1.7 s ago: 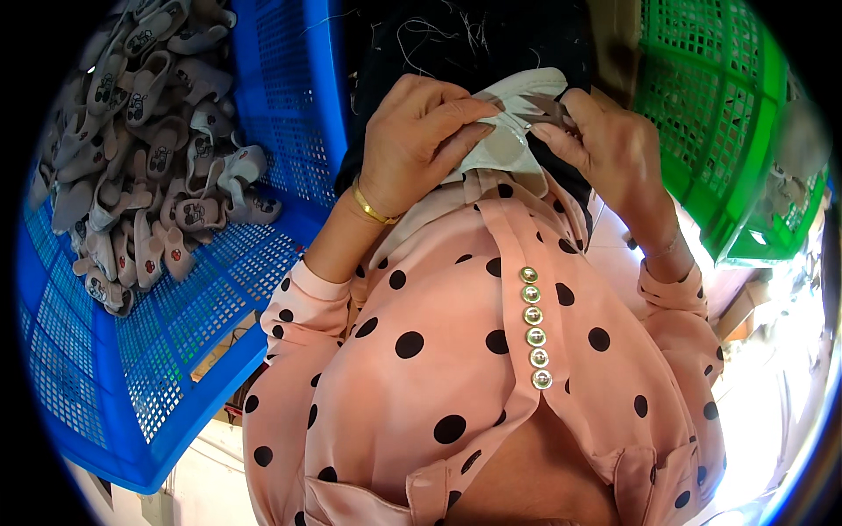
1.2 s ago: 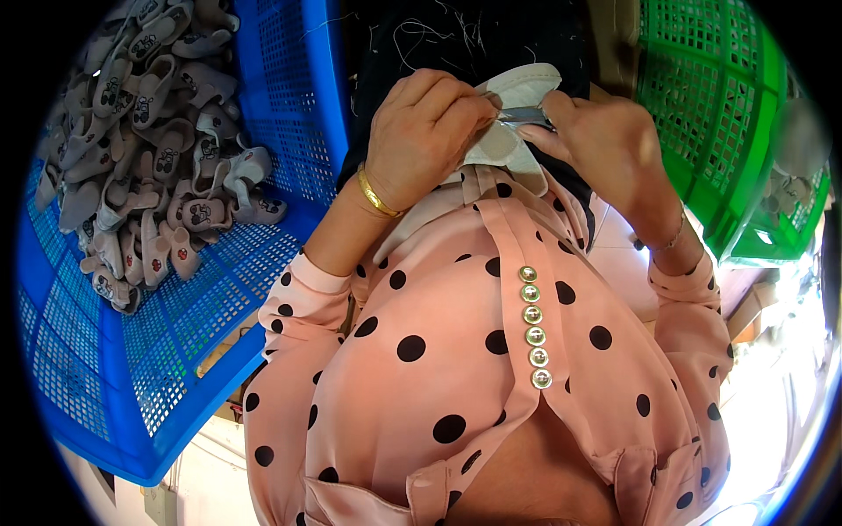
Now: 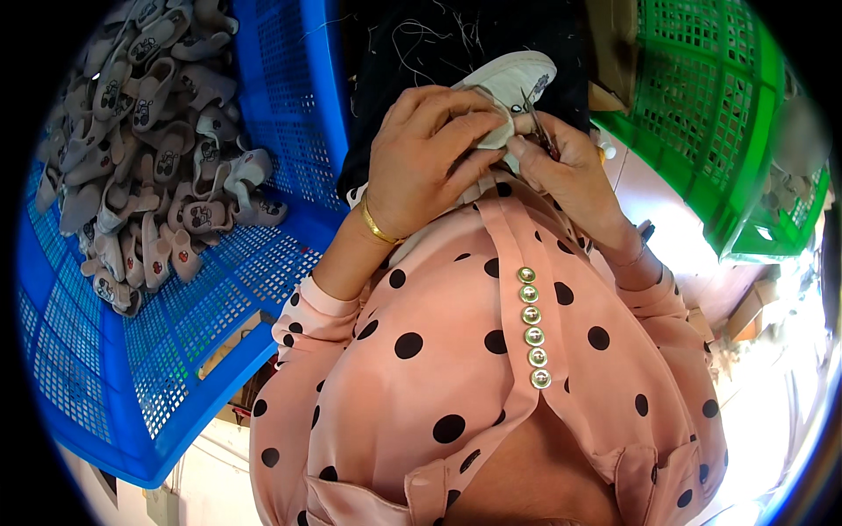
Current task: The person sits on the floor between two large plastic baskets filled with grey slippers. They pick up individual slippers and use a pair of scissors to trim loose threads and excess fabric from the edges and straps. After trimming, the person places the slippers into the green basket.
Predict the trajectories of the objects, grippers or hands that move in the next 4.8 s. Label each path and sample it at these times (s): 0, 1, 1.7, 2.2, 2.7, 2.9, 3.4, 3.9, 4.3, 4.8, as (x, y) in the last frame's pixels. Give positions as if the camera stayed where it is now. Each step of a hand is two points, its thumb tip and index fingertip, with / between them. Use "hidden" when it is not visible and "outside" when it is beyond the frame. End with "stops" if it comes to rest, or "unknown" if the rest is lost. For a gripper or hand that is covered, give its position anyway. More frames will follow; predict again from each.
small thread scissors: (539, 128) (534, 122) (539, 129) (527, 160) (511, 140) (510, 140) (530, 129) (538, 139) stops
grey slipper with tractor print: (503, 103) (500, 105) (511, 108) (505, 115) (501, 121) (506, 118) stops
left hand: (487, 149)/(494, 118) (489, 153)/(493, 133) (493, 136)/(505, 110) (490, 137)/(506, 134) (496, 141)/(499, 135) (504, 143)/(502, 132) (498, 134)/(494, 131) (499, 130)/(496, 123) (502, 132)/(497, 124) (494, 121)/(487, 114)
right hand: (510, 138)/(506, 139) (521, 138)/(560, 138) (532, 142)/(557, 144) (506, 169)/(513, 148) (494, 155)/(496, 158) (497, 154)/(497, 158) (521, 144)/(534, 138) (538, 154)/(575, 153) (541, 155)/(583, 150) (536, 148)/(574, 141)

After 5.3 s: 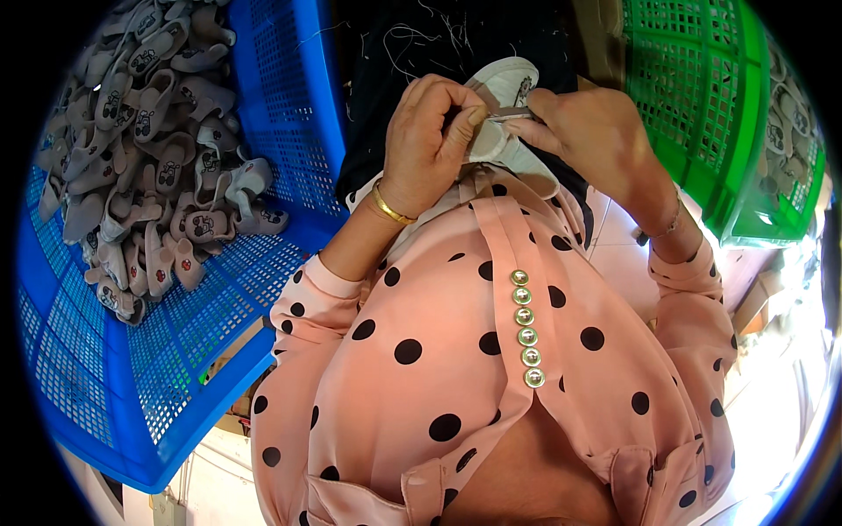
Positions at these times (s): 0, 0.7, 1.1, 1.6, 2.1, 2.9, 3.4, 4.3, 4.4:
small thread scissors: (514, 114) (527, 123) (512, 96) (494, 136) (511, 75) (573, 65) (581, 87) (562, 128) (558, 145)
grey slipper with tractor print: (500, 116) (476, 120) (476, 113) (463, 118) (468, 104) (484, 95) (474, 96) (486, 106) (483, 110)
left hand: (477, 108)/(469, 106) (390, 88)/(383, 69) (451, 155)/(443, 137) (383, 120)/(387, 117) (441, 124)/(416, 75) (431, 89)/(427, 62) (345, 46)/(346, 40) (503, 171)/(497, 120) (507, 170)/(495, 145)
right hand: (513, 126)/(553, 118) (486, 129)/(503, 142) (485, 115)/(490, 127) (486, 135)/(470, 108) (484, 88)/(496, 68) (530, 62)/(539, 79) (540, 84)/(540, 94) (528, 128)/(536, 138) (530, 141)/(538, 143)

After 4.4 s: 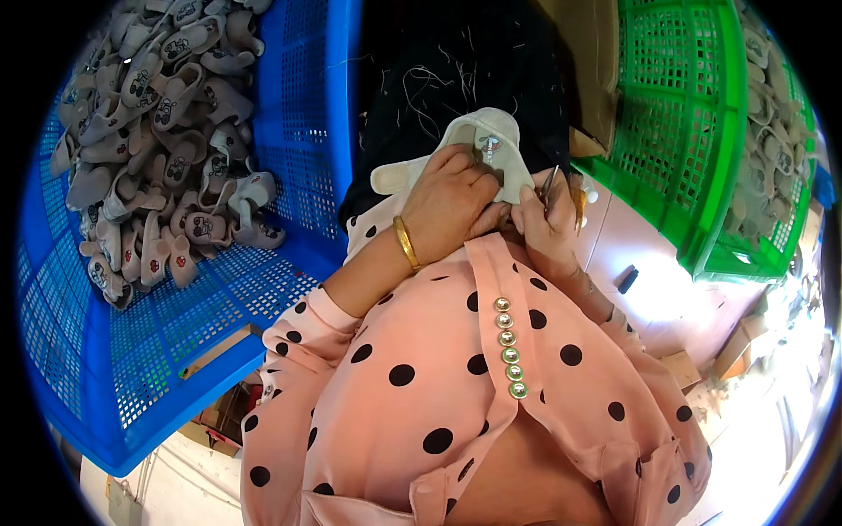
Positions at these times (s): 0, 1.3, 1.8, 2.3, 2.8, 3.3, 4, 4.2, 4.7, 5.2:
small thread scissors: (547, 188) (547, 116) (554, 151) (538, 137) (539, 136) (568, 164) (536, 164) (522, 157) (691, 133) (642, 100)
grey slipper with tractor print: (484, 153) (488, 176) (489, 191) (495, 191) (494, 192) (503, 182) (469, 139) (492, 107) (630, 48) hidden
left hand: (500, 208)/(491, 185) (511, 139)/(513, 132) (504, 149)/(505, 143) (506, 149)/(510, 144) (509, 152)/(513, 145) (505, 124)/(504, 116) (479, 180)/(480, 154) (496, 147)/(505, 118) (308, 66)/(313, 70) (290, 136)/(265, 133)
right hand: (522, 183)/(530, 185) (542, 130)/(540, 147) (554, 162)/(589, 154) (569, 155)/(574, 153) (572, 161)/(569, 167) (538, 168)/(556, 177) (514, 189)/(545, 162) (506, 180)/(535, 165) (702, 128)/(678, 127) (632, 88)/(594, 75)

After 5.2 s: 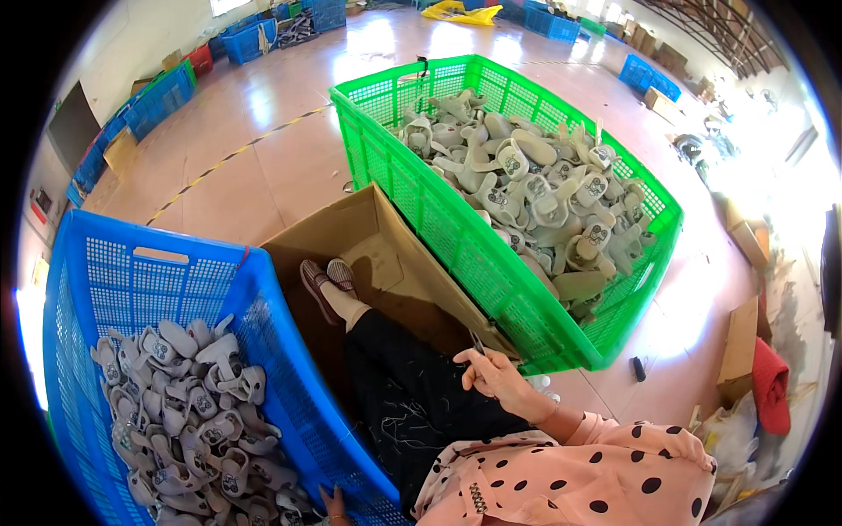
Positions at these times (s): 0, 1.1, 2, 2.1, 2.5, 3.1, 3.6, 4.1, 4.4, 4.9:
small thread scissors: (479, 347) (462, 345) (455, 355) (454, 360) (430, 391) (453, 397) (475, 409) (481, 426) (487, 424) (486, 444)
grey slipper with tractor print: hidden outside outside (324, 493) (365, 463) (445, 439) (462, 442) (466, 448) (474, 448) (479, 467)
left hand: (331, 485)/(309, 489) outside (354, 525)/outside (325, 512)/(321, 513) (351, 473)/(337, 471) (474, 471)/(478, 455) (483, 493)/(469, 482) (455, 450)/(446, 445) (458, 449)/(451, 453) (455, 456)/(449, 458)
right hand: (468, 352)/(453, 361) (456, 353)/(451, 360) (447, 370)/(445, 377) (438, 378)/(436, 384) (417, 405)/(408, 408) (446, 415)/(462, 419) (471, 430)/(484, 439) (469, 444)/(486, 451) (475, 444)/(486, 451) (482, 462)/(492, 466)

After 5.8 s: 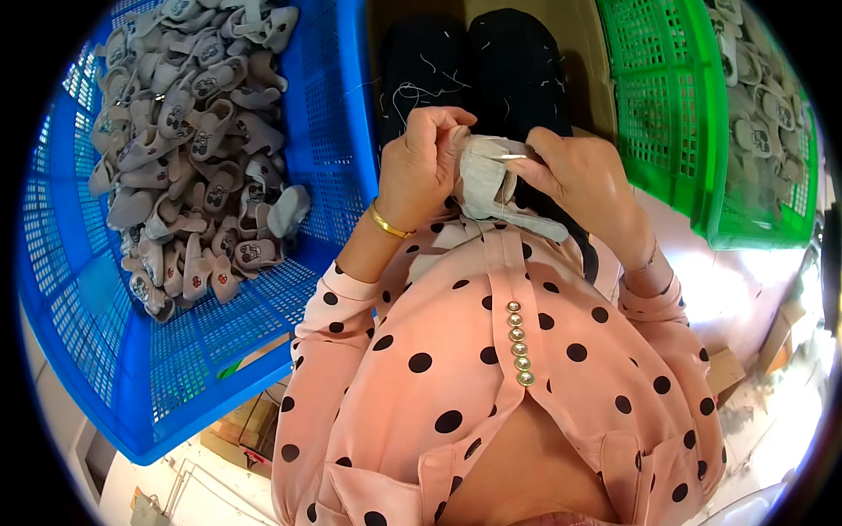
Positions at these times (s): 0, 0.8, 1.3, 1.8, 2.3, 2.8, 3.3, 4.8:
small thread scissors: (516, 153) (535, 125) (553, 129) (547, 139) (550, 142) (551, 143) (551, 146) (563, 153)
grey slipper with tractor print: (489, 180) (515, 172) (527, 175) (518, 181) (514, 179) (517, 180) (512, 184) (527, 184)
left hand: (460, 128)/(447, 124) (467, 109)/(463, 114) (499, 178)/(489, 169) (471, 126)/(478, 135) (488, 160)/(483, 129) (497, 159)/(495, 161) (486, 183)/(480, 178) (511, 142)/(500, 169)
right hand: (509, 166)/(547, 161) (514, 155)/(529, 128) (528, 155)/(541, 136) (521, 158)/(544, 144) (524, 157)/(542, 142) (525, 158)/(542, 140) (529, 159)/(543, 140) (549, 169)/(577, 161)

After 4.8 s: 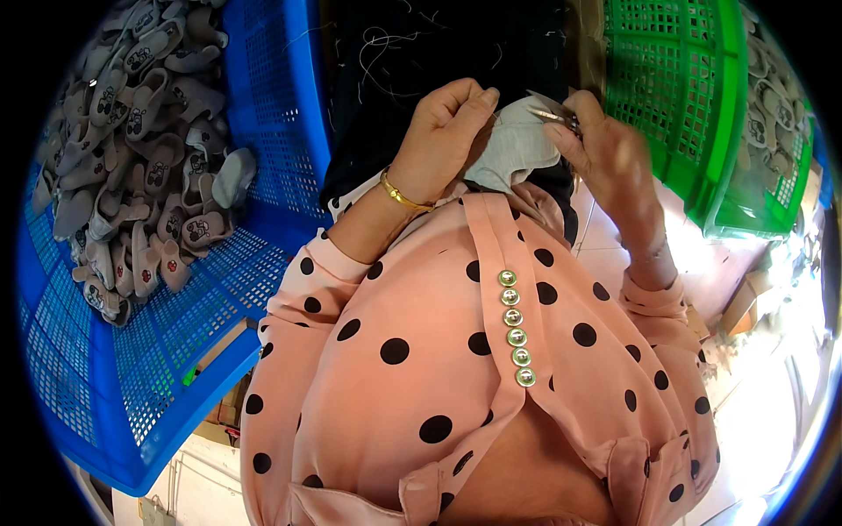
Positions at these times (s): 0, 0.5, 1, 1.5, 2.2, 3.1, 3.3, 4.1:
small thread scissors: (558, 114) (517, 118) (504, 55) (595, 112) (529, 105) (494, 121) (514, 105) (519, 113)
grey slipper with tractor print: (513, 147) (506, 158) (495, 134) (524, 156) (496, 144) (485, 140) (481, 143) (488, 147)
left hand: (497, 97)/(481, 128) (498, 101)/(484, 133) (468, 183)/(502, 162) (502, 138)/(493, 119) (483, 134)/(470, 115) (458, 113)/(459, 110) (428, 103)/(437, 99) (473, 113)/(474, 102)
right hand: (541, 132)/(572, 124) (517, 138)/(562, 128) (492, 70)/(527, 70) (535, 124)/(529, 116) (500, 111)/(502, 127) (488, 138)/(532, 134) (501, 116)/(532, 116) (505, 132)/(548, 121)

